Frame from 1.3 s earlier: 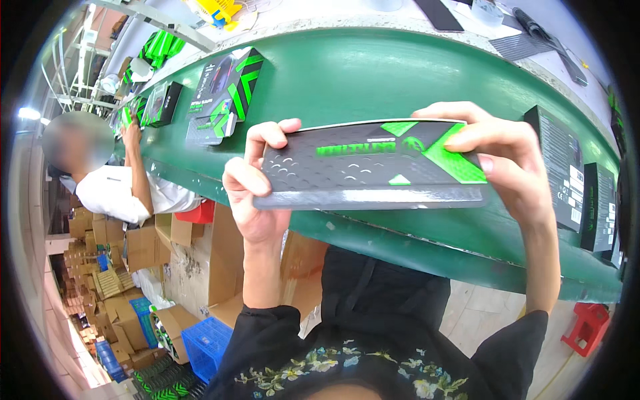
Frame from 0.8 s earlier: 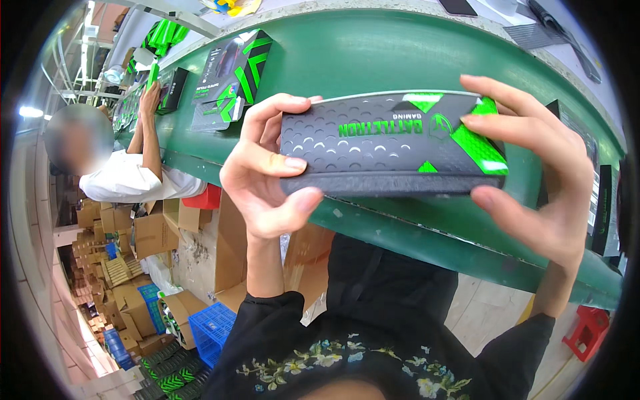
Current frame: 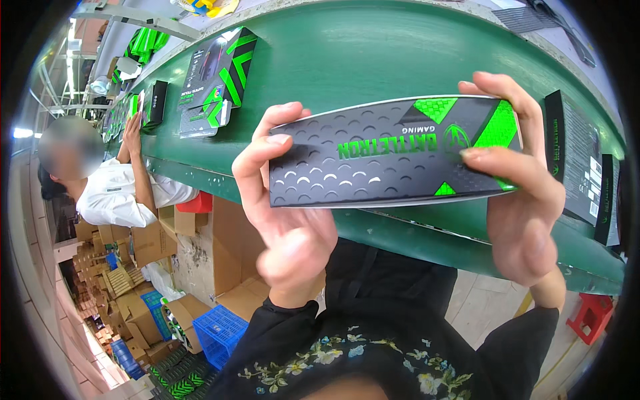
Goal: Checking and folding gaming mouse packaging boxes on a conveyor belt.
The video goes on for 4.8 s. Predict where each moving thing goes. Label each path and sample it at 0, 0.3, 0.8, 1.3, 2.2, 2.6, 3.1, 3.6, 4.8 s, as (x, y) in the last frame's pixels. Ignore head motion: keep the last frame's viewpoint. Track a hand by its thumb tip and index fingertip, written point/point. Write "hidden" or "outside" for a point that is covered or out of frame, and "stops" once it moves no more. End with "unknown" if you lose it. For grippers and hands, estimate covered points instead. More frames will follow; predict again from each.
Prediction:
black and green gaming mouse box: (395, 152) (400, 147) (416, 143) (539, 183) stops
black and green gaming mouse box: (216, 82) (216, 82) (216, 82) (223, 72) (332, 136) (338, 136) (348, 136) (348, 136) (336, 127)
small white adhesive backing strip: hidden hidden hidden hidden (291, 211) (288, 205) (263, 219) hidden hidden
small white adhesive backing strip: hidden hidden hidden hidden (417, 187) (416, 194) (382, 254) hidden hidden
left hand: (293, 241)/(263, 123) (281, 217)/(292, 155) (378, 142)/(322, 93) (224, 131)/(222, 102) (289, 197)/(278, 182) (289, 189)/(280, 181) (256, 207)/(250, 210) (247, 193)/(240, 170) (198, 160)/(200, 88)
right hand: (525, 218)/(475, 155) (531, 178)/(493, 71) (493, 117)/(489, 39) (519, 98)/(513, 63) (419, 168)/(422, 154) (423, 176)/(426, 168) (390, 240)/(386, 233) (465, 181)/(450, 138) (502, 84)/(467, 26)

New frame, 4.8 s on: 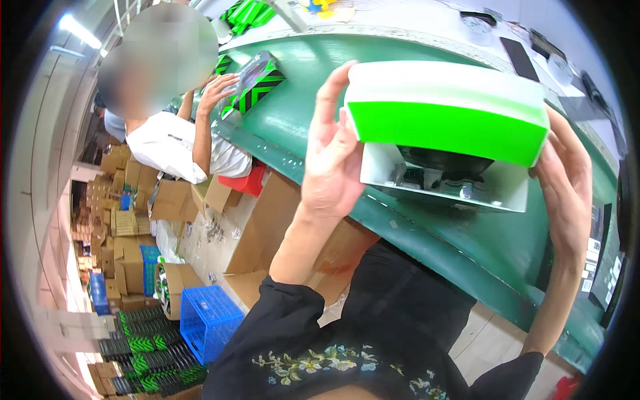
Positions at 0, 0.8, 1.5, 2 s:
black and green gaming mouse box: (445, 140) (460, 160) (470, 164) (469, 152)
left hand: (352, 117)/(360, 74) (405, 190)/(382, 174) (393, 199)/(392, 164) (424, 171)/(415, 155)
right hand: (541, 142)/(529, 105) (524, 214)/(518, 156) (550, 202)/(517, 163) (531, 169)/(512, 113)

